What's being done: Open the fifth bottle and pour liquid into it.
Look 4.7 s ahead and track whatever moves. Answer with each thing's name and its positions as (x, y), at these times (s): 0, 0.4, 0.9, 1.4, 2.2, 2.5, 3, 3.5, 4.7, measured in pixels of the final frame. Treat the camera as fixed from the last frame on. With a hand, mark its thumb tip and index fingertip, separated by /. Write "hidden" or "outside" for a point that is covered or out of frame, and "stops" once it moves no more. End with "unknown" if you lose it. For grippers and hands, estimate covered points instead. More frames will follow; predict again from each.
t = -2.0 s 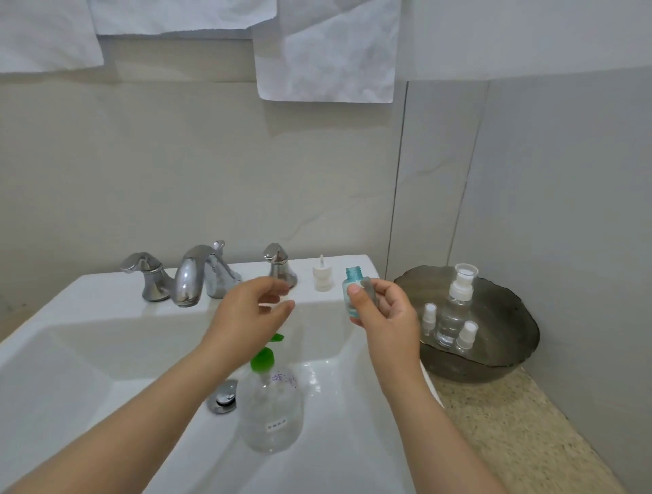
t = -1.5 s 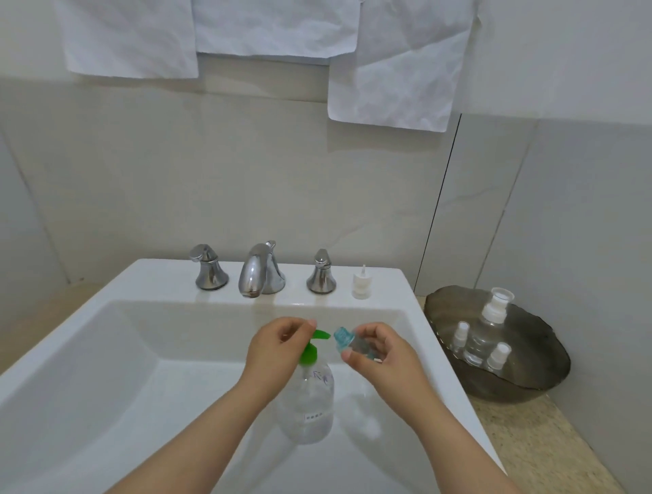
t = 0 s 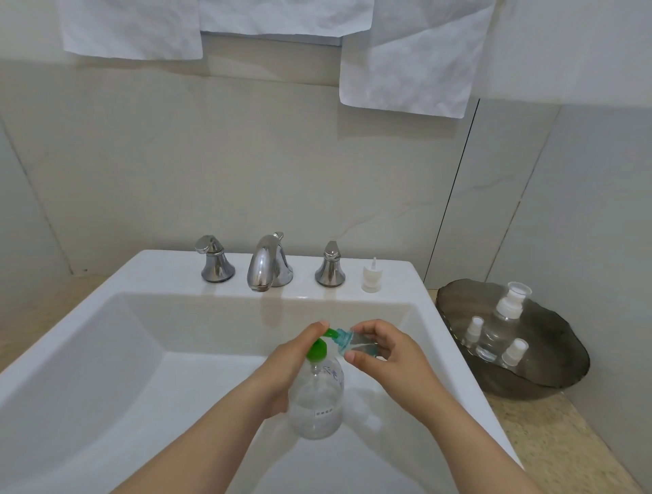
left hand: (329, 320)/(333, 342) (330, 307)/(334, 329) (341, 324)/(344, 337) (341, 324)/(343, 341) (341, 321)/(342, 334) (342, 330)/(345, 341) (338, 323)/(342, 336) (340, 315)/(341, 332) (342, 319)/(339, 336)

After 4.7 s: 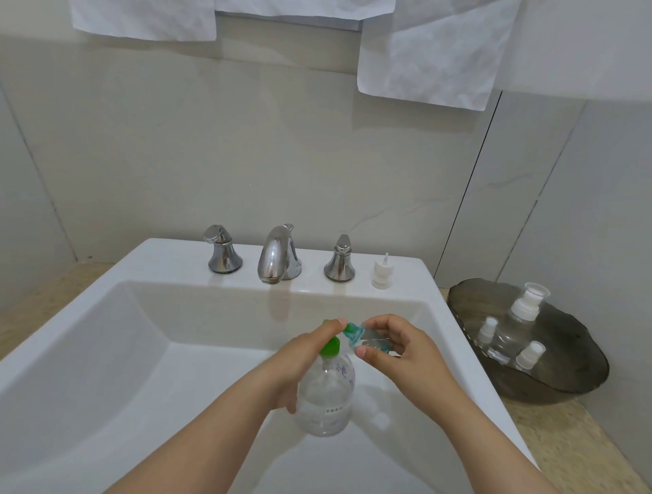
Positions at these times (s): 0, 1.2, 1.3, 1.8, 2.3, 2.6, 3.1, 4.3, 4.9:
left hand: (355, 315)/(349, 332) (349, 313)/(346, 332) (349, 306)/(344, 328) (356, 315)/(352, 334) (355, 327)/(352, 336) (353, 310)/(348, 329) (357, 310)/(352, 326) (351, 301)/(354, 325) (355, 321)/(350, 339)

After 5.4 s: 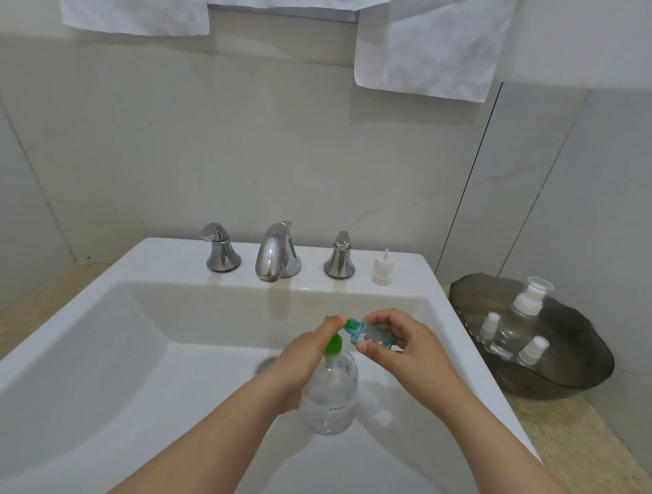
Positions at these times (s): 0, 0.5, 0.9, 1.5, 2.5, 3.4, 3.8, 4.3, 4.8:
left hand: (340, 312)/(342, 333) (352, 315)/(341, 334) (345, 320)/(345, 339) (340, 311)/(339, 330) (340, 320)/(349, 339) (348, 319)/(349, 338) (355, 321)/(352, 339) (339, 309)/(347, 325) (346, 318)/(347, 332)

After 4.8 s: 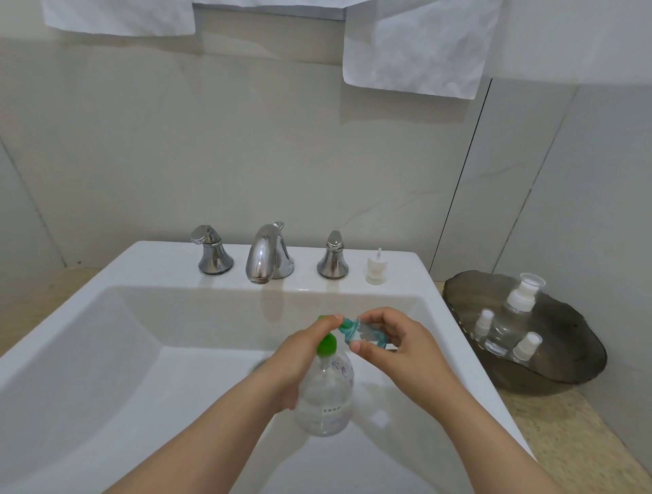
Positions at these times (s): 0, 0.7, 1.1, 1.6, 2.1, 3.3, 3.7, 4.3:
left hand: (339, 318)/(341, 332) (333, 316)/(335, 335) (338, 302)/(335, 327) (347, 309)/(341, 334) (347, 314)/(340, 334) (352, 321)/(350, 333) (349, 313)/(350, 327) (350, 310)/(353, 327)

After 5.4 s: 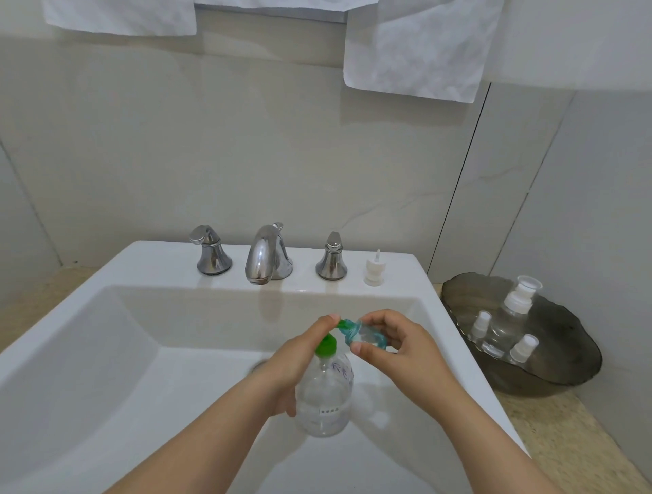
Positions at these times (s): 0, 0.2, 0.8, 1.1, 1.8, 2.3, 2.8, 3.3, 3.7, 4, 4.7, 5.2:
left hand: (335, 309)/(335, 327) (336, 307)/(333, 326) (349, 321)/(348, 338) (346, 316)/(345, 334) (346, 310)/(337, 331) (337, 320)/(339, 335) (331, 311)/(330, 327) (348, 314)/(338, 333) (343, 313)/(336, 332) (333, 309)/(327, 329) (345, 319)/(339, 336) (343, 314)/(338, 332)
right hand: (351, 345)/(359, 326) (351, 343)/(360, 324) (352, 352)/(359, 330) (350, 351)/(357, 329) (358, 349)/(360, 323) (359, 358)/(359, 333) (358, 350)/(361, 326) stops

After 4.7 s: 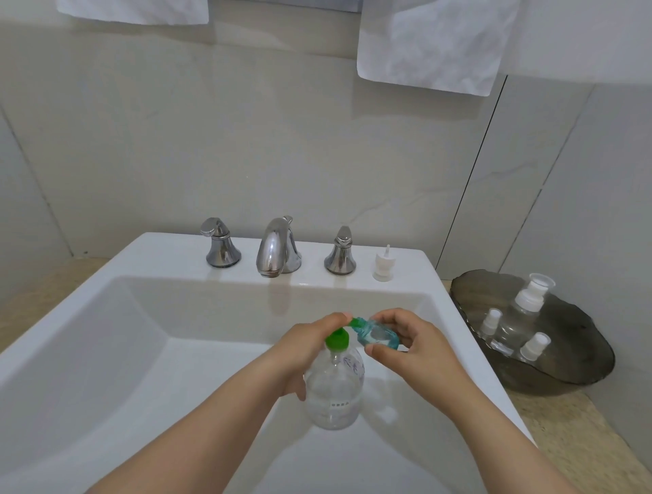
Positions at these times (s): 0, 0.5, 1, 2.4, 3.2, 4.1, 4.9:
left hand: (355, 313)/(348, 331) (353, 308)/(346, 326) (359, 307)/(345, 328) (355, 309)/(348, 328) (341, 304)/(340, 321) (364, 313)/(355, 330) (348, 304)/(340, 324)

